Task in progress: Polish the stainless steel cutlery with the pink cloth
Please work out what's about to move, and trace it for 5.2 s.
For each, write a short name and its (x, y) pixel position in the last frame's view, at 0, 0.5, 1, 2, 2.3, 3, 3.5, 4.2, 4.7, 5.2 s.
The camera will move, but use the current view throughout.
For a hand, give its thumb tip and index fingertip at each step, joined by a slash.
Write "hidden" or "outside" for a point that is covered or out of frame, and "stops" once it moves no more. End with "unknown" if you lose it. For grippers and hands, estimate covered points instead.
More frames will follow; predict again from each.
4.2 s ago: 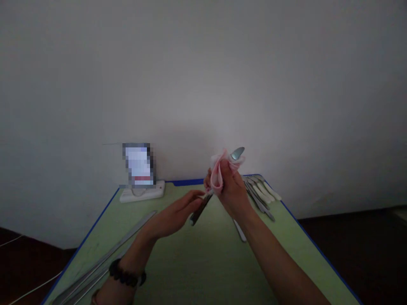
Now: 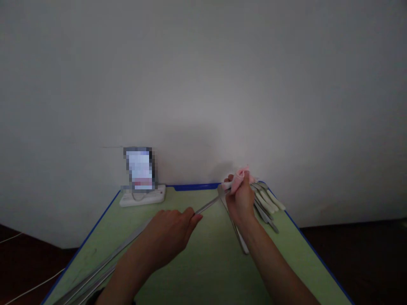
pink cloth: (239, 180) (211, 191) (212, 190) (213, 189) (217, 187) (214, 188) (210, 190) (241, 177) (224, 183) (219, 185)
steel table knife: (213, 201) (215, 194) (216, 197) (218, 190) (219, 193) (216, 188) (213, 190) (218, 198) (214, 196) (212, 197)
left hand: (200, 216)/(190, 225) (203, 206)/(195, 229) (198, 219)/(198, 232) (199, 211)/(198, 225) (199, 226)/(197, 241) (203, 215)/(191, 230) (204, 205)/(202, 221) (203, 216)/(196, 231) (203, 214)/(197, 227) (204, 213)/(196, 228)
right hand: (243, 171)/(234, 174) (222, 182)/(208, 192) unknown

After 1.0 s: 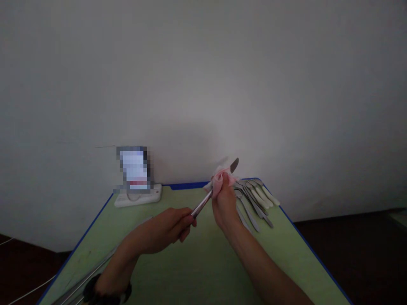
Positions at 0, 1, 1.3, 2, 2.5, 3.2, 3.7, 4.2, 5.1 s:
pink cloth: (207, 187) (209, 185) (212, 183) (209, 184) (206, 186) (236, 173) (219, 179) (214, 182) (205, 186)
steel table knife: (211, 194) (213, 187) (214, 189) (211, 184) (208, 186) (214, 195) (210, 192) (208, 193) (204, 191)
left hand: (194, 216)/(194, 229) (194, 208)/(194, 221) (195, 222)/(193, 237) (199, 212)/(187, 226) (200, 202)/(198, 218) (198, 212)/(192, 228) (199, 210)/(193, 223) (199, 210)/(192, 224) (195, 202)/(191, 208)

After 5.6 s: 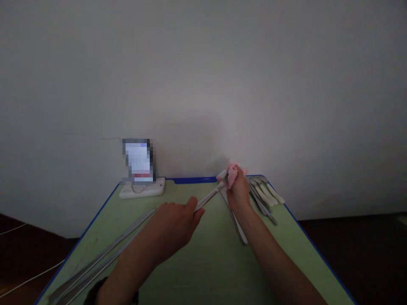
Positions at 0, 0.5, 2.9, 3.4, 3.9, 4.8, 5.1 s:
pink cloth: (231, 174) (208, 187) (235, 172) (223, 176) (212, 181) (189, 212) (181, 244)
steel table knife: (213, 194) (206, 193) (218, 188) (205, 200) (180, 178) (154, 166) (153, 169)
left hand: (201, 211)/(193, 213) (198, 205)/(192, 204) (201, 203)/(187, 220) (197, 205)/(192, 219) (174, 188)/(180, 192) (178, 180)/(172, 179) (170, 181)/(164, 179)
right hand: (233, 165)/(230, 168) (211, 179)/(198, 186) (238, 164)/(232, 165) unknown

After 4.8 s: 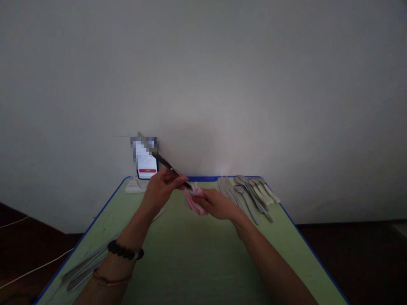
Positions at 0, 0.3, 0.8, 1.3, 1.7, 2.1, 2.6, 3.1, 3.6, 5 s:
pink cloth: (195, 200) (187, 228) (207, 200) stops
steel table knife: (163, 162) (160, 164) (224, 216) (232, 221) (226, 216) (225, 212) (227, 211) (233, 207) (233, 207) (224, 206)
left hand: (184, 175)/(178, 174) (177, 175)/(171, 174) (229, 217)/(222, 211) (227, 220)/(220, 208) (219, 213)/(217, 205) (220, 209)/(219, 205) (221, 217)/(221, 201) (230, 217)/(225, 196) (230, 212)/(227, 194) (180, 230)/(185, 216)
right hand: (194, 199)/(198, 207) (188, 224)/(196, 224) (243, 207)/(239, 205) (242, 216)/(238, 211) (240, 219)/(234, 212) (239, 220)/(231, 209) (239, 221)/(231, 209) (240, 219)/(232, 207) (239, 220)/(234, 207) (219, 223)/(216, 205)

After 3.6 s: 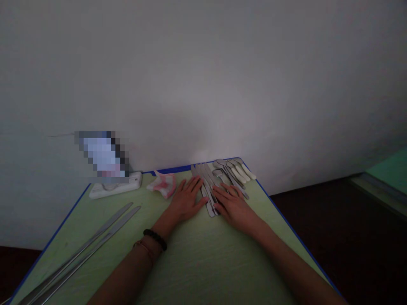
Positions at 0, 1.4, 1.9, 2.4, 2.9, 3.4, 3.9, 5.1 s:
pink cloth: (163, 184) (163, 184) (163, 184) (152, 184) (181, 145) (158, 125) (186, 127) (164, 148)
steel table knife: (203, 193) (192, 193) stops
steel table knife: (93, 253) (93, 253) (99, 251) (118, 222) (144, 183) (148, 157) (159, 166) (174, 163)
left hand: (207, 198)/(203, 180) (153, 226)/(159, 210) (107, 252)/(123, 231) unknown
right hand: (215, 204)/(210, 192) (194, 211)/(190, 194) (173, 205)/(173, 195) (169, 185)/(170, 183) (203, 137)/(202, 141) (191, 137)/(184, 136) (197, 132)/(198, 127) (194, 139)/(179, 149)

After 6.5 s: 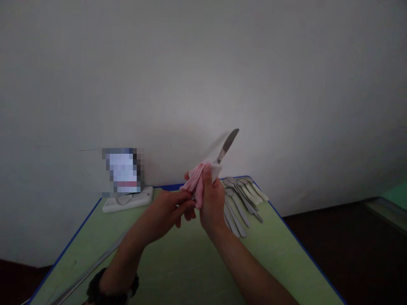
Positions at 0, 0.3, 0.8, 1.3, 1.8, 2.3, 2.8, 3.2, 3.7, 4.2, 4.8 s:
pink cloth: (200, 179) (205, 177) (205, 177) (214, 172) (203, 175) (218, 170) (216, 171) (200, 176) (197, 177) (216, 170) (201, 174)
steel table knife: (213, 169) (209, 180) (207, 179) (199, 195) (203, 182) (204, 187) (200, 185) (200, 183) (198, 183) (190, 187) (192, 189)
left hand: (196, 202)/(193, 215) (195, 208)/(185, 223) (193, 199)/(190, 207) (185, 213)/(173, 227) (193, 198)/(183, 200) (191, 201)/(182, 214) (183, 200)/(176, 206) (189, 202)/(184, 206) (185, 200)/(183, 204) (170, 203)/(168, 212) (176, 208)/(173, 217)
right hand: (211, 166)/(194, 173) (220, 162)/(202, 168) (220, 164)/(203, 165) (223, 160)/(209, 162) (213, 165)/(201, 163) (231, 158)/(219, 156) (227, 161)/(216, 159) (213, 162)/(200, 163) (212, 165)/(197, 165) (228, 159)/(215, 156) (215, 162)/(199, 165)

